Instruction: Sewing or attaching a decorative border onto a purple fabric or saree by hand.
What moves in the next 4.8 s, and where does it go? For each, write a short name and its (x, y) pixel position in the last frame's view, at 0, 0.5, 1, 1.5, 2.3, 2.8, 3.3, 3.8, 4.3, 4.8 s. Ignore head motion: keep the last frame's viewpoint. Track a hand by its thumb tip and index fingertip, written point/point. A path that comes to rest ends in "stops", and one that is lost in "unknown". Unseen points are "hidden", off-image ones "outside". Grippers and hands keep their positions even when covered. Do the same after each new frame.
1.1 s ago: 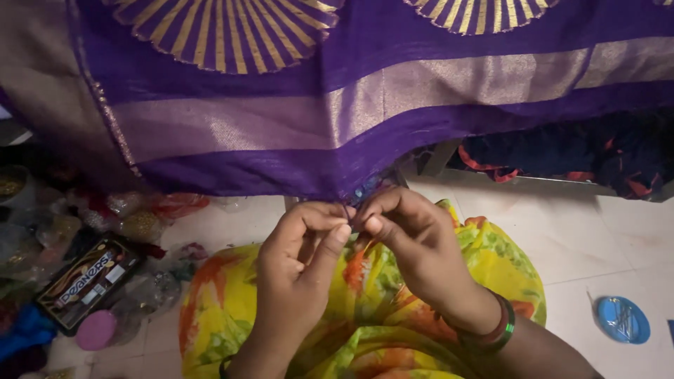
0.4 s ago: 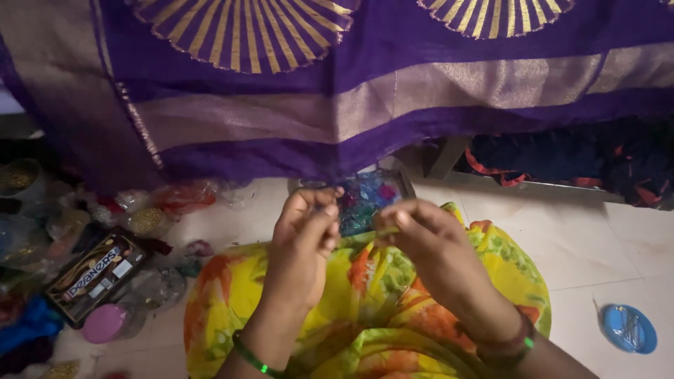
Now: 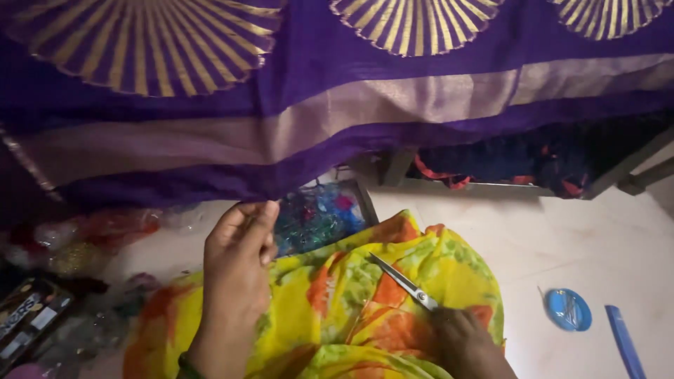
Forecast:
metal scissors with black handles: (423, 299) (405, 296) (378, 291) (367, 270) (352, 310) stops
purple saree with gold border: (284, 105) (279, 99) (270, 106) (282, 91) (282, 91) (282, 91) (282, 91) (282, 91) (284, 104) (287, 107)
needle with dark purple thread: (274, 204) (284, 202) (282, 232) (278, 236) (390, 290) (391, 262) (377, 257) (359, 225) (295, 223) (300, 227)
left hand: (270, 208)/(269, 210) (278, 204)/(279, 204) (275, 236)/(275, 234) (276, 242)/(275, 242) (379, 287)/(379, 287) (339, 249)/(335, 236) (370, 263)/(368, 251) (260, 199)/(253, 194) (263, 228)/(263, 231) (270, 235)/(277, 236)

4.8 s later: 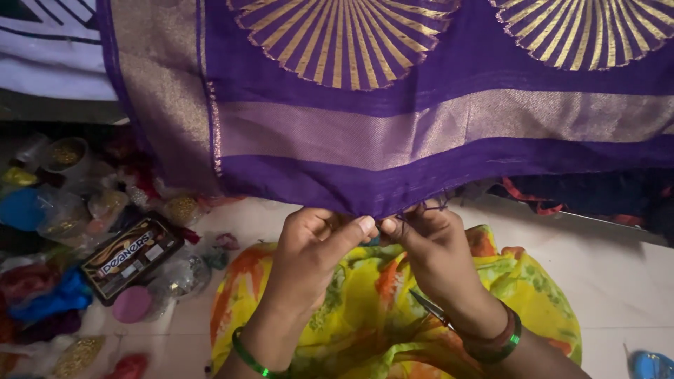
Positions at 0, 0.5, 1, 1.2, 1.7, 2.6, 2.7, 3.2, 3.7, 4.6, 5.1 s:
purple saree with gold border: (405, 100) (402, 102) (407, 89) (407, 89) (407, 97) (407, 100) (405, 96) (414, 91) stops
needle with dark purple thread: (388, 221) (380, 223) (367, 182) (374, 188) (370, 198) (390, 235) (387, 235) (382, 238) (401, 270) (449, 254) (429, 272)
left hand: (364, 224)/(368, 226) (368, 224)/(371, 228) (352, 191)/(353, 182) (343, 179)/(344, 184) (360, 198)/(370, 204) (369, 225)/(377, 222) (367, 228)/(371, 223) (369, 228)/(372, 224) (390, 266)/(389, 259) (397, 274)/(395, 271) (431, 285)/(426, 271)
right hand: (385, 225)/(381, 221) (382, 223)/(381, 211) (403, 234)/(405, 222) (405, 217)/(406, 205) (381, 210)/(383, 196) (411, 238)/(405, 231) (409, 242)/(402, 233) (402, 258)/(394, 247) (410, 277)/(409, 270) (488, 244)/(485, 240) (443, 271)/(443, 265)

